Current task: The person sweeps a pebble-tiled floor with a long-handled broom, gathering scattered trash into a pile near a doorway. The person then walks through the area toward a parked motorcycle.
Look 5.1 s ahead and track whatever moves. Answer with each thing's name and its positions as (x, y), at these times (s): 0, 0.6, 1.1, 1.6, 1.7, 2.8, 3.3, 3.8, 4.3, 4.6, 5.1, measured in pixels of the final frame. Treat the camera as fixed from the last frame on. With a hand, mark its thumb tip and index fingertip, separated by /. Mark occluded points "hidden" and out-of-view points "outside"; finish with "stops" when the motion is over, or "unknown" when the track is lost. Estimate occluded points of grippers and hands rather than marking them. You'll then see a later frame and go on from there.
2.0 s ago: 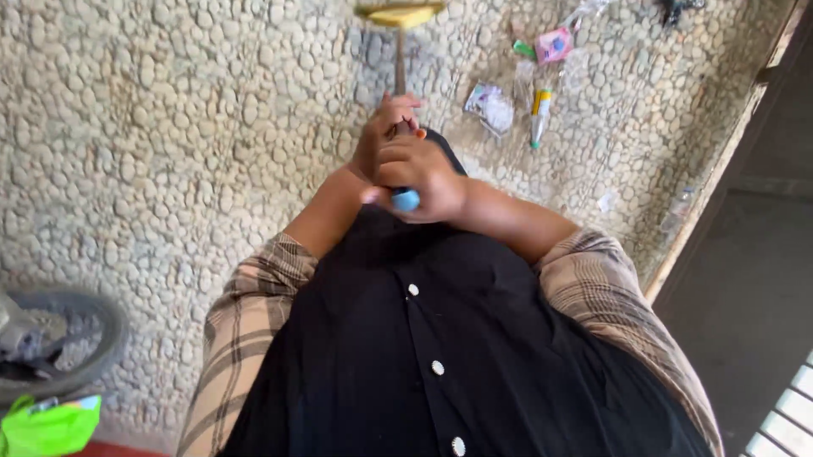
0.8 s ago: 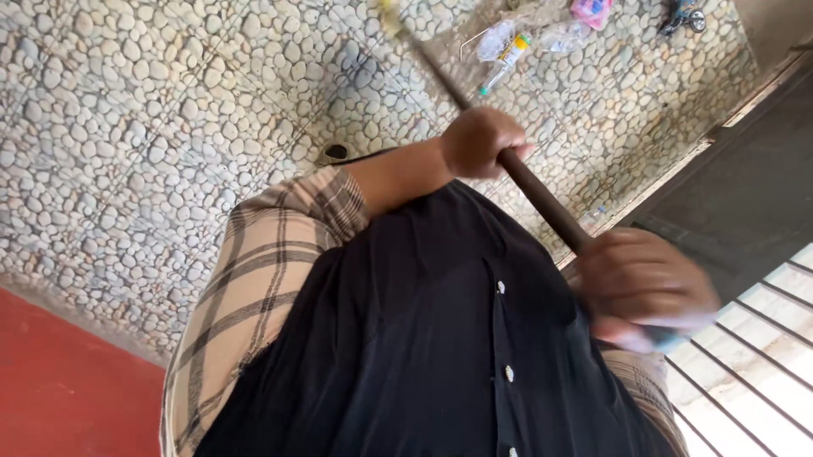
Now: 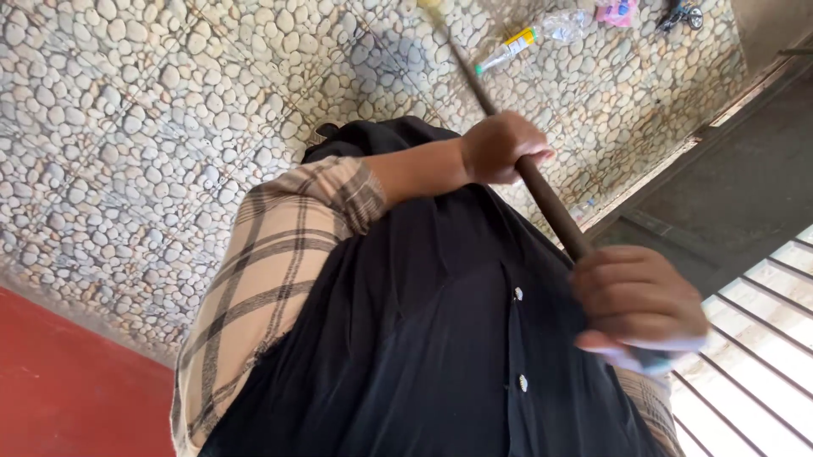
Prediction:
long-handled broom with yellow head: (506, 140) (448, 86) (321, 178) (429, 95) (437, 72) (513, 175) (546, 358) (570, 283) (475, 378) (450, 341) (461, 332)
left hand: (539, 153)/(520, 159) (489, 74)/(472, 82) (375, 165)/(365, 156) (475, 80)/(461, 92) (473, 73)/(455, 84) (498, 189)/(494, 179) (505, 363)/(507, 355) (524, 269)/(522, 270) (438, 370)/(440, 368) (409, 328)/(410, 322) (417, 313)/(423, 311)
right hand: (573, 330)/(594, 324) (407, 198)/(439, 200) (452, 209)/(455, 199) (457, 195)/(492, 201) (411, 195)/(441, 196) (492, 288)/(495, 292) outside (585, 406)/(579, 411) (444, 451)/outside outside outside

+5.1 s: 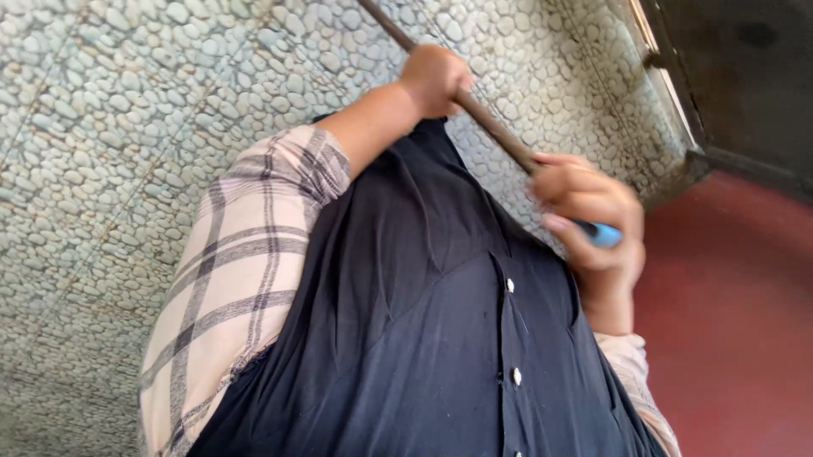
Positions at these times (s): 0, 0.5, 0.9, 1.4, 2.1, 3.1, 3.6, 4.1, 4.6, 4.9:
long-handled broom with yellow head: (441, 79) (651, 113) outside outside outside outside outside outside hidden hidden
left hand: (460, 108)/(458, 100) (599, 147)/(605, 144) (525, 13)/(513, 12) (682, 43)/(681, 39) outside outside outside outside outside outside
right hand: (544, 227)/(544, 227) (729, 211)/(767, 219) (683, 78)/(680, 90) outside unknown

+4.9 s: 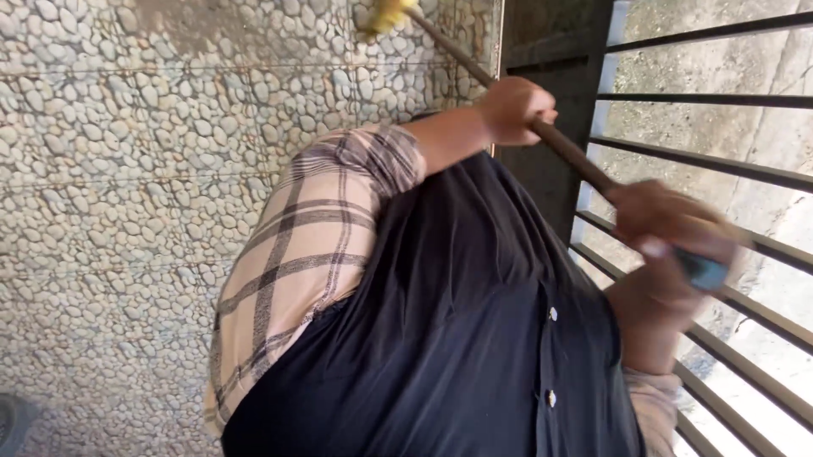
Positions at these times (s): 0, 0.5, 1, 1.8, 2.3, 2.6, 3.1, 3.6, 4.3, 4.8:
long-handled broom with yellow head: (521, 109) (486, 79) outside outside outside outside outside outside outside outside
left hand: (538, 128)/(529, 130) (504, 95)/(493, 100) outside outside outside outside outside outside outside outside
right hand: (634, 244)/(630, 255) (590, 153)/(588, 169) outside outside outside outside outside outside outside outside

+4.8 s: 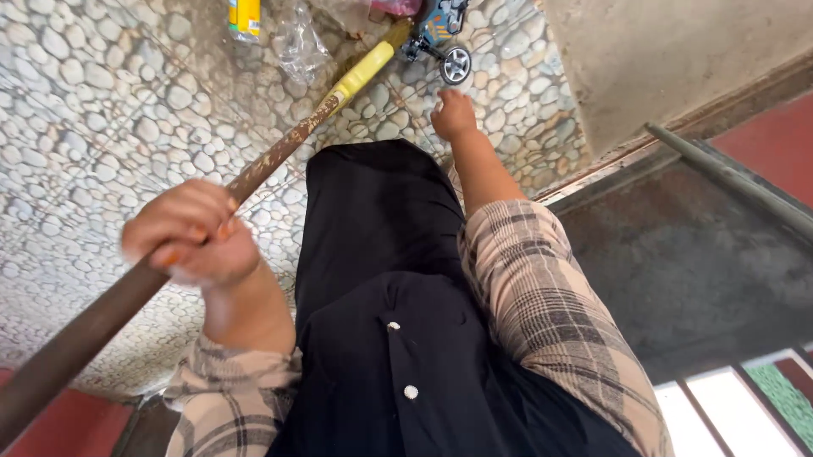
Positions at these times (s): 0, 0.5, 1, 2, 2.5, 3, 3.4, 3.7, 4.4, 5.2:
long-handled broom with yellow head: (222, 206) (254, 198) (190, 216) hidden hidden hidden hidden hidden hidden hidden
blue and black toy motorcycle: (440, 30) (451, 22) (515, 95) outside hidden hidden hidden hidden hidden hidden
left hand: (162, 258)/(202, 235) (179, 281)/(196, 266) (185, 188)/(210, 196) unknown
right hand: (435, 110)/(438, 96) (452, 68)/(441, 55) (504, 134)/(513, 124) outside unknown

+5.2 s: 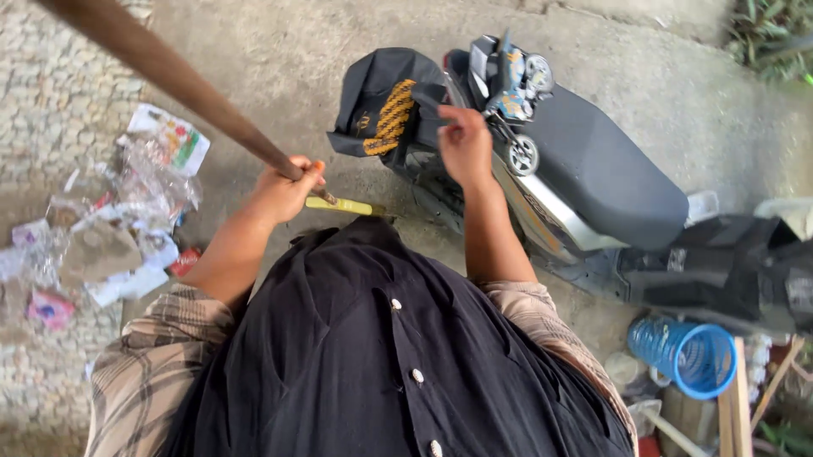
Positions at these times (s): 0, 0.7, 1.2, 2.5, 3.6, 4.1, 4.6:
long-handled broom with yellow head: (290, 170) (191, 291) outside (142, 413) outside outside outside
small clear water bottle with blue cap: (277, 364) (277, 364) hidden (255, 350) (212, 246) stops
left hand: (321, 161)/(315, 181) (247, 251)/(249, 254) (109, 397)/(112, 407) (170, 332)/(174, 335) outside outside outside
right hand: (447, 127)/(442, 109) (201, 205)/(184, 208) outside outside outside outside outside

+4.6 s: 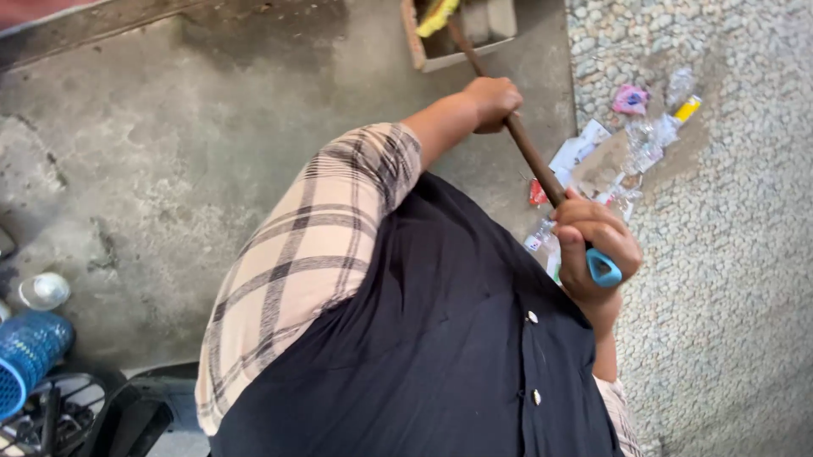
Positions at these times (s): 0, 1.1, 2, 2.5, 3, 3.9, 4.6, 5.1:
long-handled broom with yellow head: (502, 108) (429, 140) (340, 47) (322, 17) (389, 5) (357, 63) (418, 130) (242, 143)
open cardboard box: (460, 28) outside stops
left hand: (511, 115)/(506, 115) (427, 162)/(426, 160) (372, 83)/(373, 87) (379, 59)/(368, 65) (416, 43)/(416, 45) (408, 102)/(389, 106) (408, 118)/(406, 114) (276, 129)/(275, 118)
right hand: (561, 227)/(558, 240) (576, 273)/(558, 288) (475, 100)/(467, 128) (384, 47)/(414, 90) (467, 57)/(460, 79) (442, 134)/(463, 156) (540, 225)/(543, 237) (307, 222)/(317, 222)

